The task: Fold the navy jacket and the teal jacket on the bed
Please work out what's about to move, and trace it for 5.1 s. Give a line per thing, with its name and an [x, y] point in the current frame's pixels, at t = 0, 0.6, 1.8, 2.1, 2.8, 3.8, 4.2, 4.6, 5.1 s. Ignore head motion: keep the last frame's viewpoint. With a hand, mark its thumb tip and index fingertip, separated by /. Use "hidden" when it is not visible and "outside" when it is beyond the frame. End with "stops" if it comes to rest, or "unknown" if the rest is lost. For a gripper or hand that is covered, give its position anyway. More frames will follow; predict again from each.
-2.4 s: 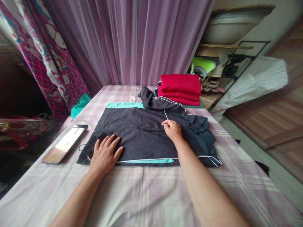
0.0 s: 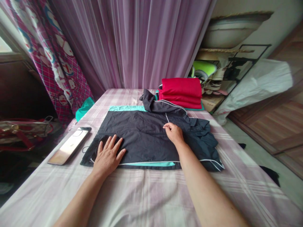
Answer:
left hand: [124, 149]/[122, 139] [125, 148]/[123, 138] [122, 147]/[122, 142] [122, 147]/[123, 144] [121, 147]/[123, 144] [121, 147]/[123, 144] [121, 147]/[123, 145] [120, 127]/[118, 131] [118, 108]/[119, 106]
right hand: [167, 127]/[163, 127] [160, 132]/[158, 126] [181, 150]/[179, 143] [181, 150]/[178, 143] [181, 150]/[178, 144] [181, 150]/[179, 144] [181, 151]/[179, 144] [175, 119]/[172, 116] [164, 104]/[166, 104]

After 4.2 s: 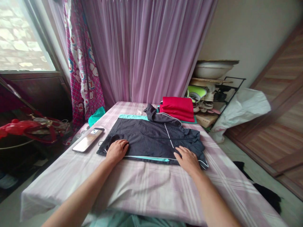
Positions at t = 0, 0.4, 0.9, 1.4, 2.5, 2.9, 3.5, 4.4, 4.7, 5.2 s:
navy jacket with teal panels and white piping: [153, 138] [153, 138] [152, 141] [152, 137] [151, 143] [151, 142] [151, 143] [150, 146] [150, 146] [151, 144]
left hand: [129, 144]/[129, 144] [128, 129]/[126, 133] [126, 116]/[127, 115] [120, 122]/[120, 123] [123, 131]/[122, 126] [122, 131]/[123, 126] [122, 130]/[122, 125] [123, 130]/[122, 126] [123, 124]/[121, 125] [122, 121]/[121, 122]
right hand: [176, 153]/[175, 148] [172, 127]/[170, 125] [164, 116]/[165, 116] [176, 122]/[178, 124] [160, 130]/[159, 129] [173, 146]/[175, 150] [169, 147]/[167, 149] [181, 133]/[184, 135] [179, 125]/[181, 124] [185, 124]/[185, 124]

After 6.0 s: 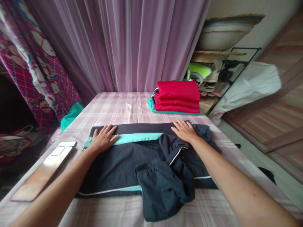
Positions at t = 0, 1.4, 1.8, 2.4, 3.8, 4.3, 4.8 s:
left hand: [116, 135]/[116, 127] [72, 139]/[75, 139] [95, 153]/[88, 156] [68, 110]/[61, 104] [155, 146]/[156, 145] [149, 156]/[153, 147] [144, 156]/[147, 146]
right hand: [171, 128]/[171, 123] [179, 144]/[174, 141] [179, 147]/[176, 142] [179, 142]/[176, 136] [175, 120]/[176, 123] [179, 125]/[177, 126] [159, 145]/[155, 136]

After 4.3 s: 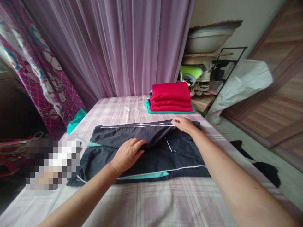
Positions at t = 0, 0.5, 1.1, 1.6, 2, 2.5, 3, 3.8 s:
left hand: [143, 150]/[147, 143] [140, 152]/[143, 143] [98, 142]/[106, 136] [97, 150]/[103, 147] [123, 137]/[122, 129] [123, 138]/[120, 130] [124, 137]/[120, 130] [128, 135]/[126, 129]
right hand: [172, 123]/[171, 124] [154, 142]/[150, 134] [156, 127]/[153, 129] [153, 136]/[153, 140] [138, 138]/[138, 131] [170, 122]/[170, 123] [160, 125]/[162, 122] [136, 141]/[139, 132]

